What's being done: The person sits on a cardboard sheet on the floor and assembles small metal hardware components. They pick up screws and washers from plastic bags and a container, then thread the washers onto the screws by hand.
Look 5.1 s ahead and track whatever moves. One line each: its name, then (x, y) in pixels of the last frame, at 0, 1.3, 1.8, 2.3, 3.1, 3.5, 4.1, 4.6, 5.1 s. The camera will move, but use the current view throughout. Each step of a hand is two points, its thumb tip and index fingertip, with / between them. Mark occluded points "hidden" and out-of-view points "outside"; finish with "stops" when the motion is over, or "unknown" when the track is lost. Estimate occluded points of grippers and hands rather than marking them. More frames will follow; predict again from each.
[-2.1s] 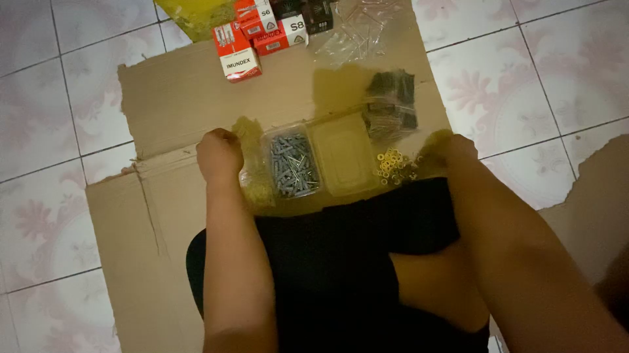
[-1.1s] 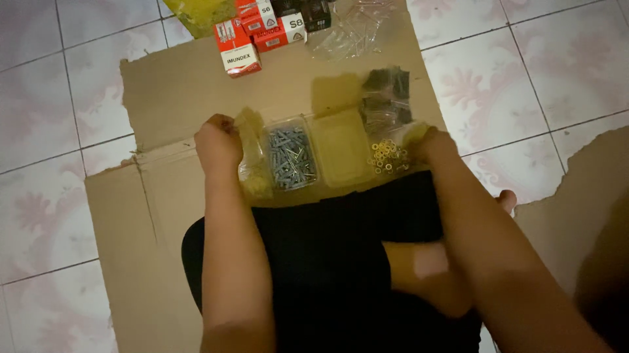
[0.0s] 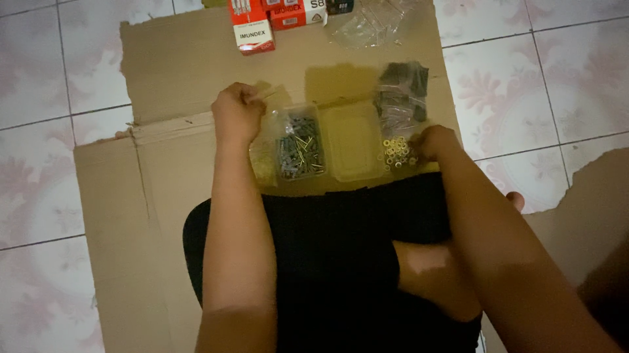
small clear zip bag: (272, 111) (287, 103) (290, 103) (293, 105) (347, 130) stops
bunch of brass washers: hidden hidden hidden (414, 109) (369, 124) stops
left hand: (256, 100)/(252, 93) (276, 97)/(279, 94) (286, 88)/(287, 81) (295, 93)/(287, 95) (358, 135)/(357, 122) stops
right hand: (415, 152)/(424, 145) (409, 139)/(419, 134) (409, 137)/(418, 123) (400, 102)/(408, 109) (373, 125)/(373, 115) (370, 127)/(363, 119) (372, 123)/(366, 115) stops

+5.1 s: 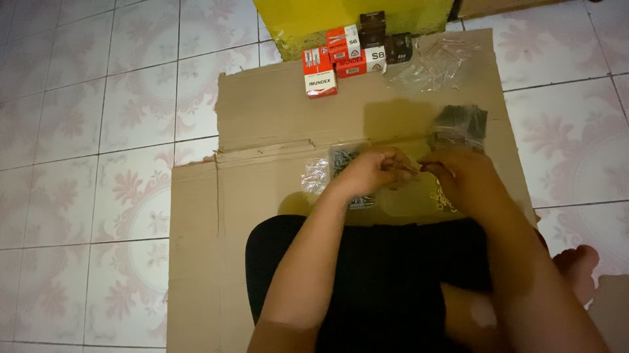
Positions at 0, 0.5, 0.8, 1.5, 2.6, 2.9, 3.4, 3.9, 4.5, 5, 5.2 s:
small clear zip bag: (401, 175) (401, 174) (401, 174) (402, 172) (402, 159) (397, 146) (402, 141) (405, 139) (391, 131) (385, 131) (385, 132)
bunch of brass washers: (421, 167) (420, 168) (419, 168) (418, 168) (412, 173) (410, 160) (404, 157) (401, 159) (387, 147) (381, 152) (381, 153)
left hand: (409, 177)/(414, 168) (410, 175)/(412, 166) (413, 178)/(415, 168) (408, 175)/(409, 163) (400, 152)/(401, 140) (395, 135)/(396, 123) (401, 145)/(395, 133) (402, 148)/(396, 131) (383, 138)/(384, 132) (376, 130)/(387, 131) (377, 132)/(384, 132)
right hand: (425, 163)/(420, 160) (426, 164)/(420, 161) (426, 163)/(420, 163) (424, 166)/(423, 159) (419, 178)/(416, 152) (421, 166)/(422, 156) (430, 157)/(430, 149) (434, 158)/(440, 141) (485, 167)/(488, 170) (460, 178)/(472, 180) (449, 186)/(470, 181)

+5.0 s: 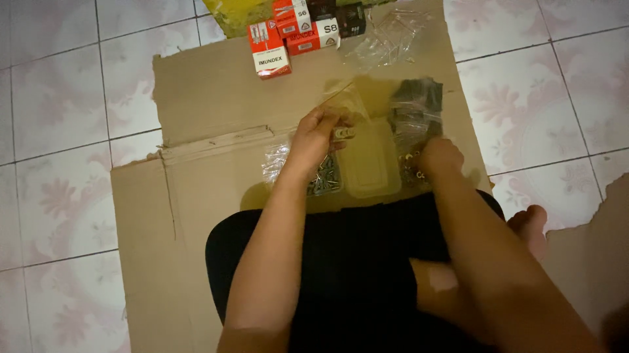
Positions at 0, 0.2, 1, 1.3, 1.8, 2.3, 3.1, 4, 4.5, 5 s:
small clear zip bag: (345, 111) (345, 112) (365, 121) (372, 132) (377, 139) (377, 138) (380, 135) (377, 131) (352, 112) (357, 113)
bunch of brass washers: (343, 133) (343, 134) hidden hidden hidden hidden hidden hidden (364, 122) (364, 123)
left hand: (336, 111)/(347, 111) (337, 113)/(344, 113) (356, 114)/(362, 115) (363, 132)/(361, 124) (373, 142)/(375, 135) (370, 148)/(372, 139) (372, 142)/(373, 134) (374, 137)/(375, 133) (335, 107)/(343, 102) (351, 109)/(353, 107)
right hand: (421, 153)/(433, 154) (412, 162)/(431, 155) (412, 135)/(419, 133) (420, 124)/(424, 118) (399, 134)/(400, 123) (396, 136)/(392, 128) (399, 131)/(397, 123) (403, 122)/(408, 107) (394, 134)/(392, 120) (379, 134)/(382, 124)

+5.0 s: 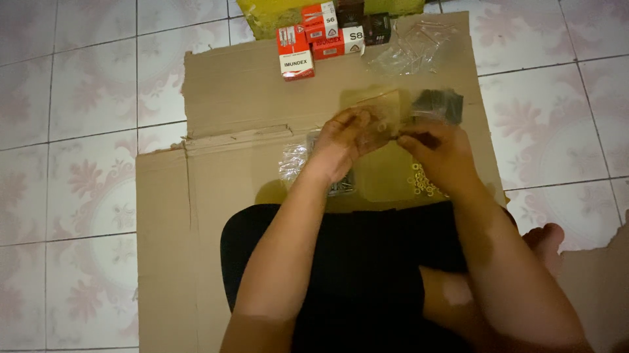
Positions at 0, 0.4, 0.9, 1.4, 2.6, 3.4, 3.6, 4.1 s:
small clear zip bag: (376, 118) (376, 116) (392, 122) (404, 123) (388, 122) stops
bunch of brass washers: (382, 127) (385, 131) (390, 140) (396, 147) (388, 147) (387, 145) (386, 144) hidden
left hand: (370, 114)/(373, 111) (374, 117)/(373, 110) (384, 146)/(383, 125) (382, 143)/(384, 120) (380, 137)/(379, 126) (380, 135)/(383, 118) (380, 133)/(381, 116) (382, 129)/(378, 120)
right hand: (396, 140)/(400, 131) (410, 134)/(415, 123) (410, 138)/(408, 124) (402, 150)/(400, 133) (455, 159)/(463, 160) (450, 157)/(463, 166) (454, 162)/(467, 169) (458, 150)/(463, 147)

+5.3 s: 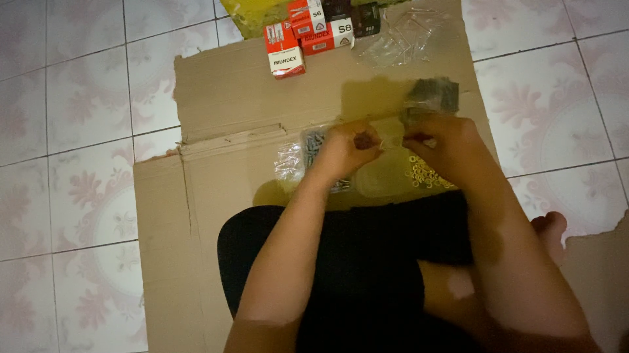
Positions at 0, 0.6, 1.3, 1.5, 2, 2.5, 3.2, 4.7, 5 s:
small clear zip bag: (389, 140) (389, 140) (391, 142) (390, 143) (389, 142) (389, 136) (341, 104) (389, 147) (388, 143)
bunch of brass washers: hidden hidden (382, 155) (383, 156) (384, 156) (373, 141) (359, 120) hidden (388, 150)
left hand: (381, 152)/(380, 142) (382, 146)/(386, 136) (385, 145)/(387, 135) (385, 144)/(385, 136) (389, 143)/(392, 138) (394, 141)/(401, 132) (331, 97)/(341, 90) (385, 150)/(386, 137) (387, 143)/(387, 138)
right hand: (410, 143)/(406, 135) (410, 141)/(409, 126) (405, 137)/(410, 122) (405, 139)/(410, 126) (402, 138)/(401, 132) (406, 137)/(410, 114) (441, 157)/(450, 161) (400, 136)/(397, 126) (399, 134)/(396, 122)

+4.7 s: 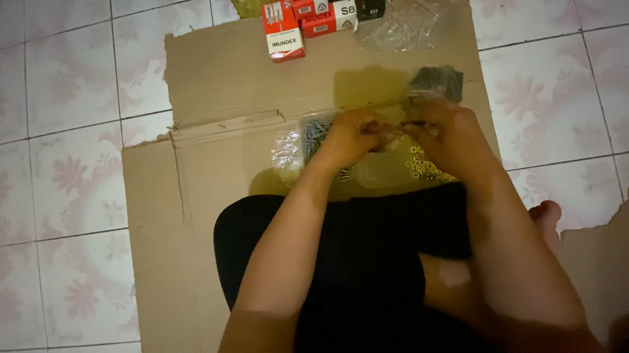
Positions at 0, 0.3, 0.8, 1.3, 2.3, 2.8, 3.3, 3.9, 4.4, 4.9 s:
small clear zip bag: (393, 136) (392, 133) (392, 132) (383, 127) (377, 132) (380, 134) stops
bunch of brass washers: hidden (392, 139) (393, 138) (386, 140) (372, 144) (376, 144) (374, 145) stops
left hand: (389, 139)/(391, 126) (391, 132)/(392, 127) (395, 135)/(394, 123) (393, 126)/(393, 117) (385, 131)/(387, 124) (390, 133)/(394, 125) (387, 134)/(391, 127) (391, 133)/(393, 128) (388, 139)/(387, 132) (386, 136)/(385, 129)
right hand: (407, 125)/(404, 115) (406, 123)/(403, 110) (405, 125)/(405, 117) (450, 99)/(453, 90) (439, 148)/(443, 149) (444, 144)/(445, 147) (445, 144)/(445, 149) (438, 113)/(436, 103) (412, 123)/(406, 113) (410, 124)/(408, 121)

